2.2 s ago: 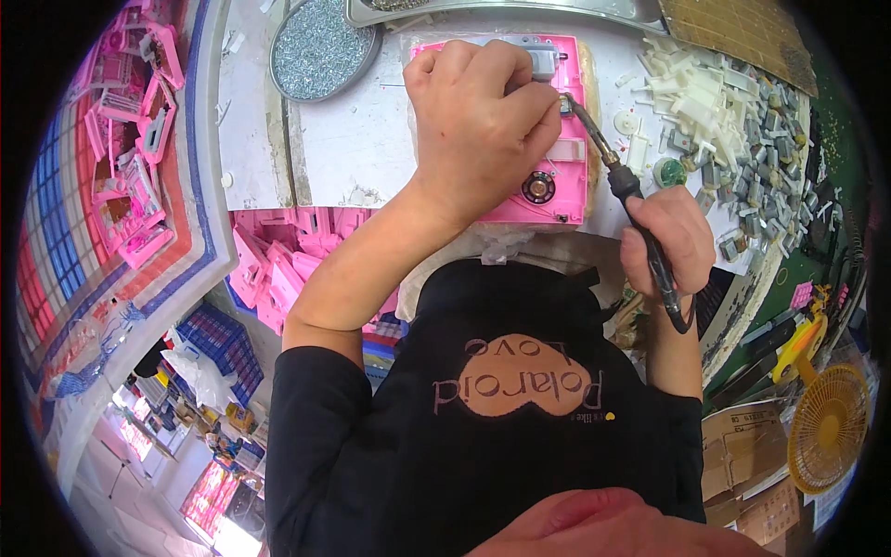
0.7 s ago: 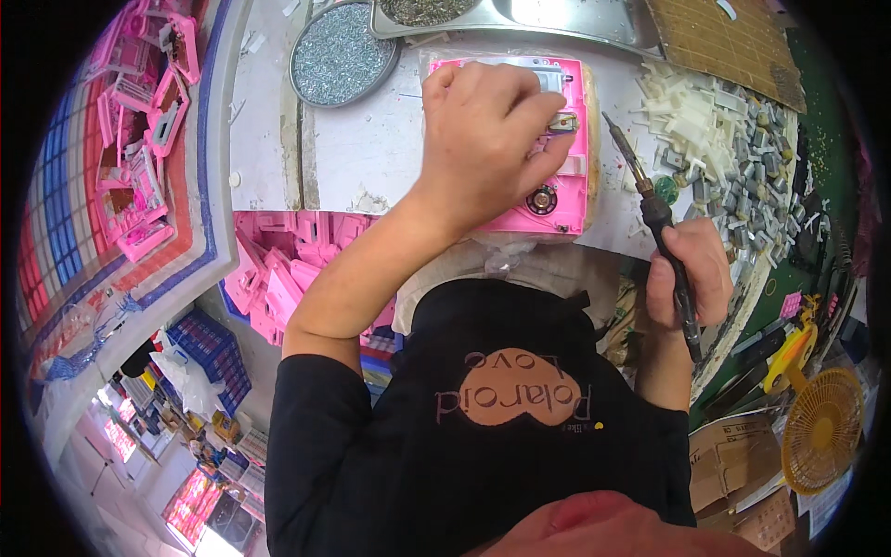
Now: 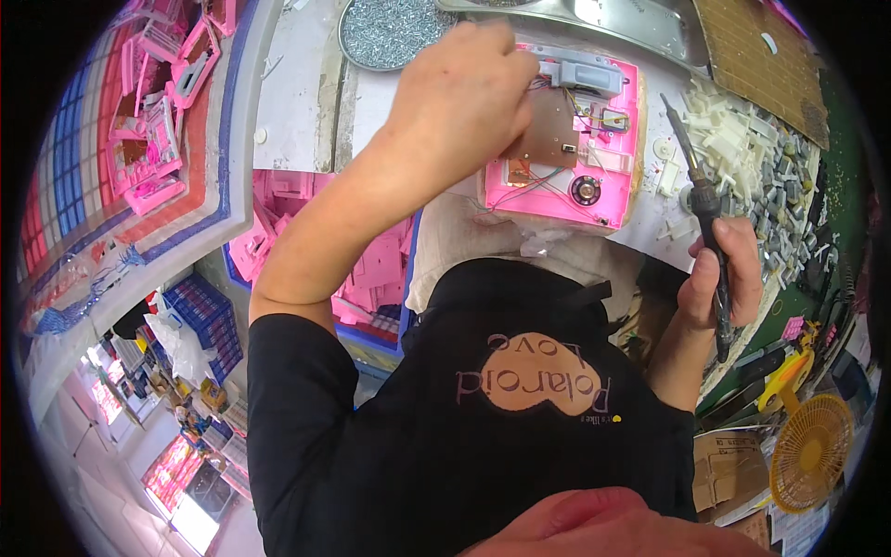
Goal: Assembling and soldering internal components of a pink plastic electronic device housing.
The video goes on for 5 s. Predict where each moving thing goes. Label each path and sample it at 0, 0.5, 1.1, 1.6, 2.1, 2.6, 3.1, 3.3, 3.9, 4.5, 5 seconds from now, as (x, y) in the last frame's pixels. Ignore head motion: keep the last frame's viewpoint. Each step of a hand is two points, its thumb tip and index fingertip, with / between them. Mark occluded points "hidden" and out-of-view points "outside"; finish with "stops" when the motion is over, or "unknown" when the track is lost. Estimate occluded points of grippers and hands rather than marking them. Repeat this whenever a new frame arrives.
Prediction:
black soldering iron: (707, 212) (637, 59) (654, 83) (708, 176) (653, 175) (650, 172) (658, 180) (658, 178) (652, 171) (651, 167) (658, 179)
thin red and black wires: (537, 84) (590, 86) (582, 89) (572, 91) (571, 87) (570, 88) (571, 87) (571, 88) (572, 89) (564, 88) (564, 87)
left hand: (525, 82)/(516, 74) (573, 87)/(569, 85) (570, 100)/(559, 89) (559, 100)/(547, 95) (551, 93)/(541, 90) (553, 94)/(543, 93) stops
right hand: (699, 245)/(721, 213) (596, 99)/(633, 34) (634, 99)/(651, 56) (708, 191)/(727, 159) (650, 188)/(661, 160) (640, 186)/(646, 159) (648, 197)/(650, 171) (652, 197)/(650, 169) (647, 186)/(643, 157) (641, 187)/(642, 154) (654, 196)/(655, 167)

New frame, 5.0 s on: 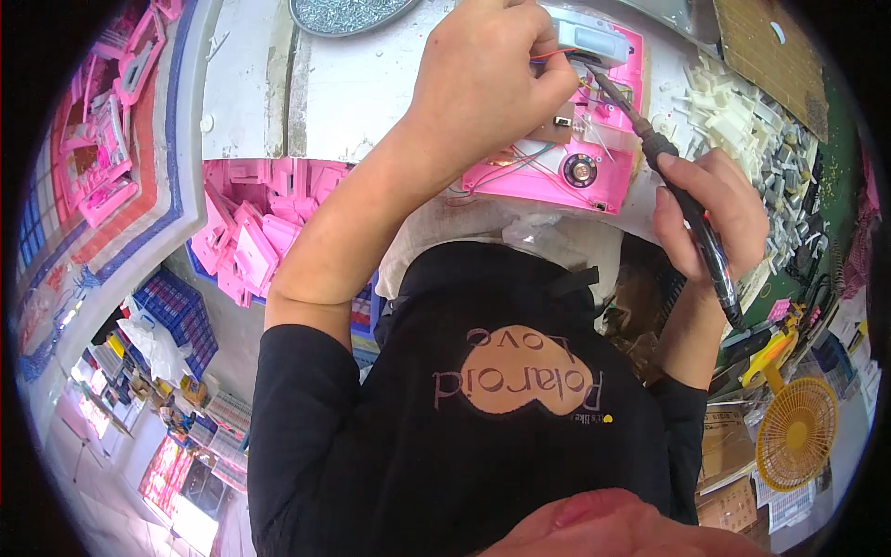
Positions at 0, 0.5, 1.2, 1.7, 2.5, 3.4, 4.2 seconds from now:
black soldering iron: (667, 164) (673, 172) (674, 170) (705, 194) (663, 159) (678, 180) (729, 207)
thin red and black wires: (560, 53) (562, 52) (569, 54) (568, 52) (572, 51) (570, 52) (541, 52)
left hand: (552, 57)/(535, 53) (556, 61)/(539, 57) (555, 55)/(538, 55) (553, 52)/(537, 49) (560, 59)/(543, 58) (559, 58)/(544, 58) (569, 93)/(563, 74)
right hand: (659, 181)/(667, 153) (666, 191)/(674, 160) (667, 188)/(675, 159) (693, 207)/(711, 182) (650, 175)/(662, 147) (665, 192)/(679, 170) (723, 229)/(747, 201)

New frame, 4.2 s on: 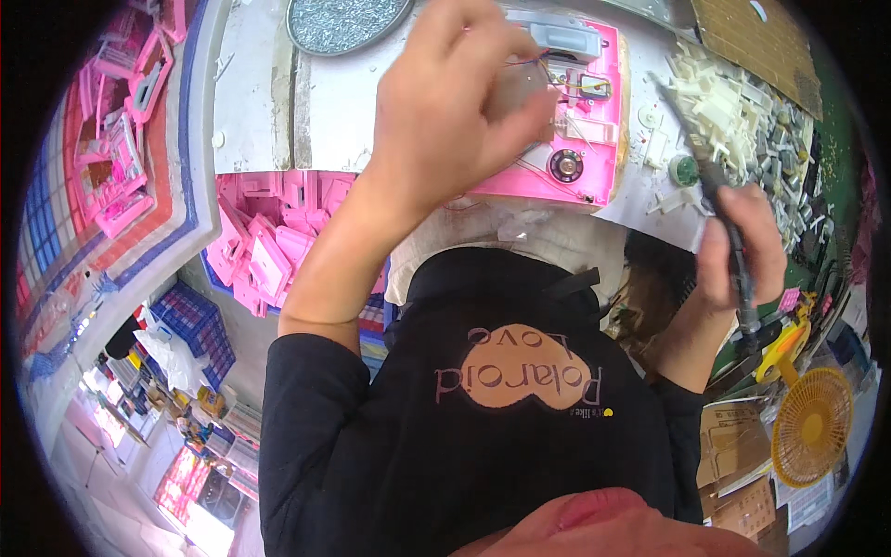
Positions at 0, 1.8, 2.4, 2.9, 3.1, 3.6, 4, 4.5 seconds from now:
black soldering iron: (714, 187) (664, 215) (673, 217) (683, 227) (673, 225) (663, 216) (661, 222) (803, 322)
left hand: (542, 91)/(533, 74) (558, 144)/(555, 137) (558, 146)/(555, 137) (557, 149)/(559, 139) (556, 151)/(557, 143) (552, 151)/(553, 144) (552, 155)/(553, 150) (533, 150)/(552, 142)
right hand: (711, 210)/(731, 177) (667, 234)/(669, 201) (676, 234)/(680, 203) (684, 249)/(692, 214) (674, 247)/(680, 213) (663, 234)/(667, 203) (660, 238)/(666, 210) (806, 336)/(812, 315)

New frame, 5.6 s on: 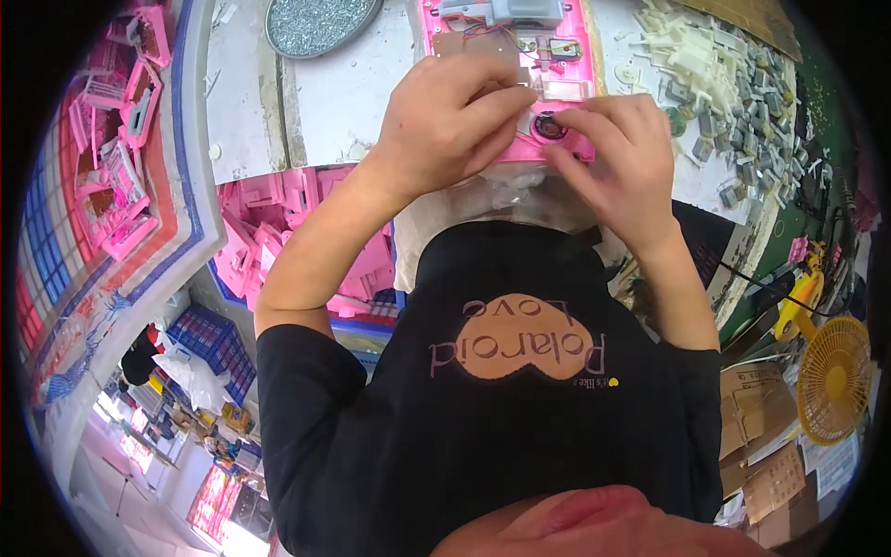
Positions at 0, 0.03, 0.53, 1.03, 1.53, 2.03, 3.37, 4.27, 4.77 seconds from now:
pink plastic back cover: hidden hidden hidden hidden hidden hidden hidden (587, 27) (530, 62)
left hand: (502, 111)/(531, 96) (502, 111)/(530, 96) (507, 123)/(533, 107) (534, 75)/(545, 44) (537, 78)/(549, 44) (538, 74)/(552, 53) (525, 58)/(543, 27) (561, 16)/outside (482, 74)/(440, 4)
right hand: (565, 139)/(574, 122) (562, 139)/(572, 122) (564, 130)/(571, 122) (565, 50)/(593, 47) (579, 49)/(602, 41) (584, 54)/(593, 63) unknown

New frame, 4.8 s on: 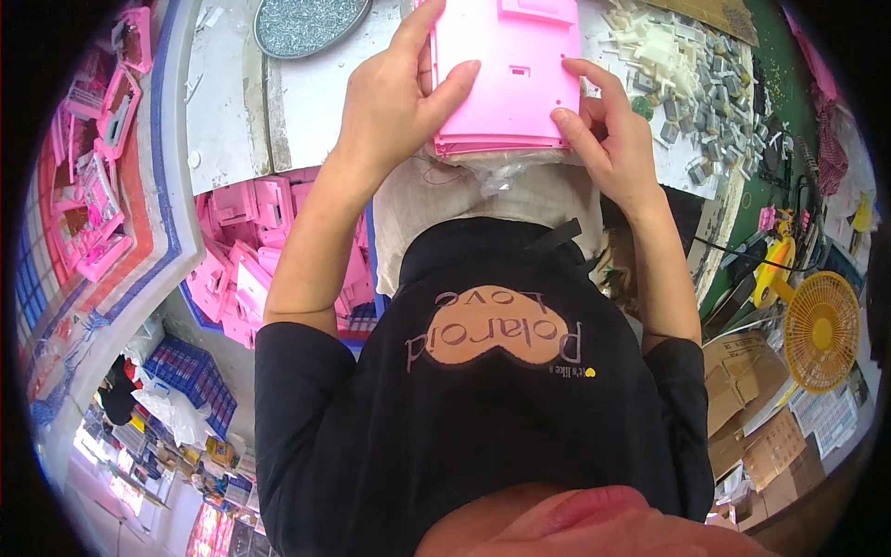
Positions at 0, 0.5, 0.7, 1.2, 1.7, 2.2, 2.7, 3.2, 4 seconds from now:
pink plastic back cover: (507, 61) (500, 71) stops
left hand: (469, 69)/(431, 4) (453, 91)/(420, 49) (444, 128)/(415, 99) (462, 174)/(453, 168) (366, 9)/(357, 10) (452, 59)/(456, 36) (302, 21)/(291, 26) (308, 15)/(298, 23) (443, 27)/(434, 22)
right hand: (557, 116)/(568, 65) (553, 116)/(538, 71) (499, 105)/(466, 67) (473, 138)/(434, 110) (459, 144)/(412, 78) (485, 101)/(482, 52) outside outside outside

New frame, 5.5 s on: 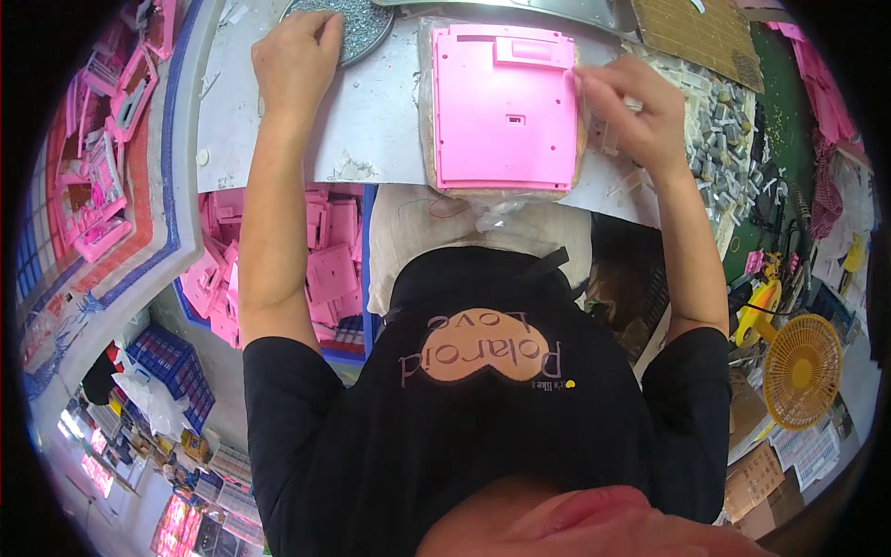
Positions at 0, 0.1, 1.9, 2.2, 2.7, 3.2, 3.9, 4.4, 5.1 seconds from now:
gray electric screwdriver: hidden hidden outside (707, 52) (749, 97) (759, 132) (738, 221) (703, 210) (744, 206)
left hand: (335, 20)/(328, 19) (340, 19)/(334, 23) (475, 133)/(468, 133) (485, 122)/(477, 119) (556, 111)/(543, 105) (573, 146)/(559, 131) (533, 177)/(544, 160) (533, 188)/(531, 170) (310, 4)/(303, 11)
right hand: (585, 85)/(580, 68) (585, 48)/(578, 32) unknown

